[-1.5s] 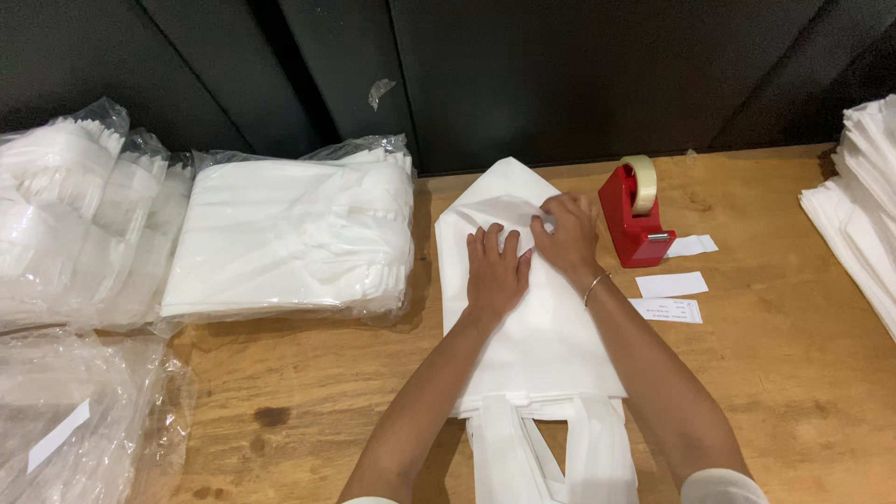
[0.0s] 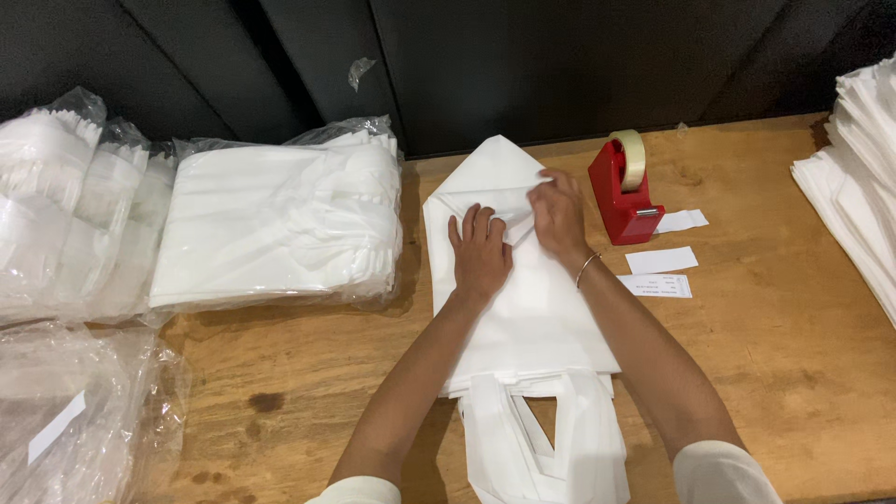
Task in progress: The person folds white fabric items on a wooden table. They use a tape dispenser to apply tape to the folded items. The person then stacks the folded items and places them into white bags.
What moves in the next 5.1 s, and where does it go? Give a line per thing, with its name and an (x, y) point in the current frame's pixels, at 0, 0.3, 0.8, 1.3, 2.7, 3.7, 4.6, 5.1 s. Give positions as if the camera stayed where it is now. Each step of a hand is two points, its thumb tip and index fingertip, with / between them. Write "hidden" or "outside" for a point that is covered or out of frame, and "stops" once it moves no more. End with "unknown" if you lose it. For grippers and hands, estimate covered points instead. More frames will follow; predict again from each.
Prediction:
left hand: (503, 243)/(500, 234) (504, 245)/(500, 234) (505, 242)/(502, 231) (506, 245)/(504, 226) (508, 244)/(504, 231) (508, 245)/(505, 217) (509, 246)/(505, 229) (504, 241)/(497, 195)
right hand: (536, 197)/(531, 201) (524, 191)/(533, 169) (529, 192)/(529, 186) (528, 187)/(523, 172) (534, 184)/(529, 168) (513, 177)/(512, 156) (523, 176)/(523, 161) (529, 213)/(523, 215)

